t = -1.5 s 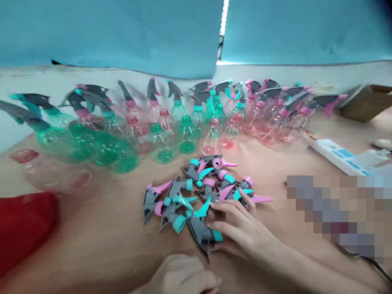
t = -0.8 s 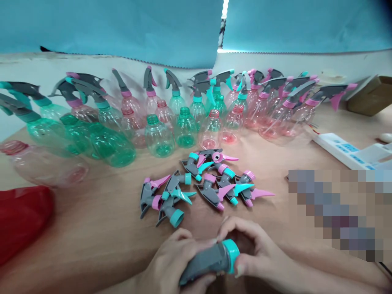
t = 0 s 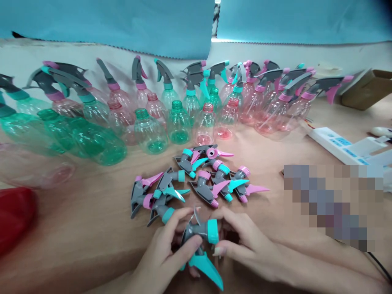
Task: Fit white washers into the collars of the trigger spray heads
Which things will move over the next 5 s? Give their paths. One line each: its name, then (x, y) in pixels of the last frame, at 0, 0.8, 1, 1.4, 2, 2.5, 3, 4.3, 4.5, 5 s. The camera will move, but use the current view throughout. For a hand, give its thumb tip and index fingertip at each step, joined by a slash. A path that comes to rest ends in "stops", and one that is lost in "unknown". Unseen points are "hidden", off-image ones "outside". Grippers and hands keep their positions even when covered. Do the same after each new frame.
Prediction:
grey and teal spray head: (197, 238) (209, 233) (205, 221) (201, 211) (202, 215) (204, 220) (203, 220) (201, 217) (201, 221) (205, 229)
left hand: (199, 237)/(197, 212) (209, 237)/(208, 194) (207, 220)/(210, 192) (207, 214)/(207, 195) (208, 218)/(207, 199) (214, 223)/(217, 202) (214, 223)/(218, 201) (214, 225)/(213, 202) (216, 229)/(216, 207) (218, 237)/(222, 216)
right hand: (211, 245)/(208, 231) (216, 250)/(211, 227) (216, 230)/(215, 220) (220, 220)/(210, 206) (220, 230)/(209, 207) (224, 225)/(212, 212) (224, 226)/(211, 210) (221, 222)/(221, 209) (216, 222)/(219, 202) (215, 236)/(219, 212)

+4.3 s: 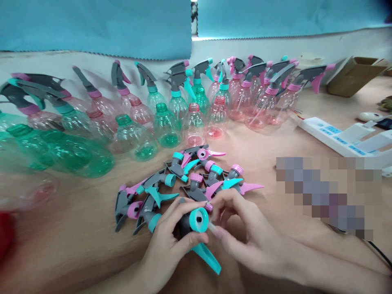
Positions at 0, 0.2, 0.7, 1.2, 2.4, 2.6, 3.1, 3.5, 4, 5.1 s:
grey and teal spray head: (193, 227) (194, 231) (197, 240) (200, 240) (196, 231) (196, 232) (196, 242) (194, 239) (193, 239) (206, 265)
left hand: (207, 234)/(206, 207) (211, 237)/(209, 213) (212, 246)/(215, 223) (213, 244)/(218, 226) (200, 227)/(210, 211) (201, 230)/(211, 211) (213, 246)/(209, 220) (213, 248)/(208, 219) (208, 248)/(206, 221) outside/(210, 264)
right hand: (214, 230)/(212, 216) (208, 230)/(211, 208) (207, 248)/(211, 219) (214, 256)/(209, 218) (215, 230)/(215, 238) (216, 231)/(217, 240) (220, 229)/(223, 230) (215, 233)/(222, 223) (212, 238)/(213, 220) (215, 289)/(211, 240)

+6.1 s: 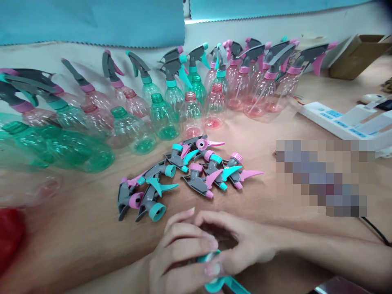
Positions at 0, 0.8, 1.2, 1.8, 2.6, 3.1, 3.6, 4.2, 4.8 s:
grey and teal spray head: (213, 270) (218, 225) (217, 222) (215, 219) (224, 230) (222, 232) (202, 240) (87, 214) (75, 221)
grey and teal spray head: (157, 171) (157, 171) (157, 171) (157, 171) (157, 171) (157, 171) (157, 171) (157, 171) (156, 182)
grey and teal spray head: (150, 199) (150, 199) (150, 199) (150, 199) (150, 199) (150, 199) (150, 199) (150, 199) (150, 212)
grey and pink spray head: (198, 181) (198, 181) (198, 181) (198, 181) (198, 181) (198, 181) (198, 181) (195, 182) (221, 178)
left hand: (216, 288)/(211, 269) (198, 221)/(206, 223) (194, 214)/(199, 219) (194, 216)/(195, 222) (215, 247)/(223, 231) (211, 241)/(217, 236) (180, 259)/(189, 259) (59, 222)/(64, 211) (108, 231)/(114, 213)
right hand: (213, 292)/(198, 243) (213, 203)/(206, 215) (219, 192)/(209, 212) (218, 211)/(205, 198) (212, 203)/(203, 225) (212, 207)/(206, 224) (207, 207)/(190, 226) (174, 228)/(175, 211) (153, 242)/(139, 202)

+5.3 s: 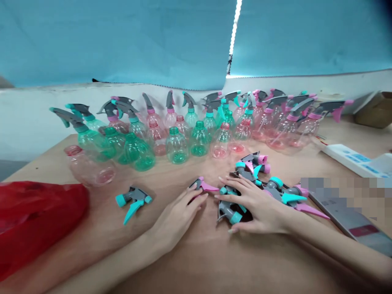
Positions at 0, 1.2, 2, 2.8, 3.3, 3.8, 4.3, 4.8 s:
grey and pink spray head: (198, 187) (219, 207) (212, 204) (217, 211) (218, 210) (216, 209) (217, 214) (213, 225)
grey and teal spray head: (229, 193) (248, 183) stops
grey and teal spray head: (227, 211) (240, 197) stops
grey and pink spray head: (271, 193) (271, 206) stops
left hand: (198, 207)/(208, 198) (215, 210)/(212, 204) (211, 215)/(206, 206) (204, 211)/(213, 208) (204, 216)/(215, 212) (204, 208)/(212, 215) (210, 216)/(217, 216) (209, 228)/(212, 227)
right hand: (232, 233)/(216, 199) (219, 209)/(212, 204) (218, 217)/(206, 209) (217, 220)/(219, 209) (217, 215)/(218, 209) (215, 215)/(216, 211) (219, 220)/(218, 207) (220, 232)/(215, 215)

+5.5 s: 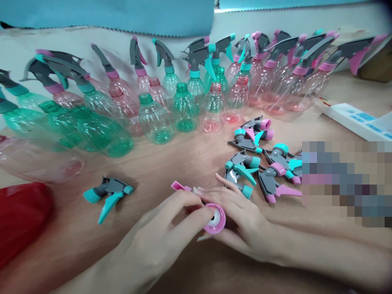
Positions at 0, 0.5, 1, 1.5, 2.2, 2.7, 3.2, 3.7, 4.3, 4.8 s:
grey and pink spray head: (207, 212) (199, 204) (194, 205) (187, 196) (197, 199) (201, 198) (201, 200) (198, 205) stops
left hand: (198, 215)/(209, 217) (188, 220)/(208, 214) (186, 219)/(203, 223) (184, 224)/(196, 230) (182, 216)/(194, 214) (196, 210)/(209, 210) (196, 214)/(212, 214) (192, 207)/(202, 210) (186, 218)/(190, 216) (187, 216)/(193, 225)
right hand: (207, 229)/(197, 202) (209, 216)/(195, 201) (207, 217)/(195, 205) (200, 214)/(191, 205) (205, 212)/(198, 201) (206, 213)/(200, 201) (208, 213)/(201, 201) (206, 219)/(199, 202) (202, 222)/(194, 204) (198, 225)/(193, 208)

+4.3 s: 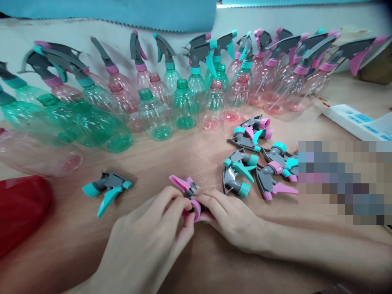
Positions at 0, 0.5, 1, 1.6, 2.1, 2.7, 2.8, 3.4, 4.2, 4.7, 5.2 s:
grey and pink spray head: (192, 199) (193, 200) (201, 221) (202, 214) (109, 179) (116, 174) (113, 170) stops
grey and teal spray head: (241, 158) (241, 158) (241, 158) (241, 158) (241, 158) (241, 158) (241, 158) (238, 156) (209, 177) (201, 179) (202, 180)
left hand: (184, 212)/(187, 211) (184, 210)/(190, 219) (195, 234)/(203, 240) (201, 245)/(202, 235) (92, 193)/(101, 178) (114, 186)/(110, 166) (139, 191)/(138, 170) (229, 166)/(241, 156) (195, 185)/(202, 181) (187, 182)/(189, 181) (182, 184)/(197, 177)
right hand: (200, 217)/(192, 199) (195, 219)/(191, 203) (205, 236)/(197, 218) (206, 227)/(194, 212) (203, 225)/(197, 221) (239, 180)/(236, 172) (243, 169)/(242, 156) (249, 163)/(245, 153) (206, 184)/(201, 175) (195, 182)/(194, 180) (199, 178)/(202, 182)

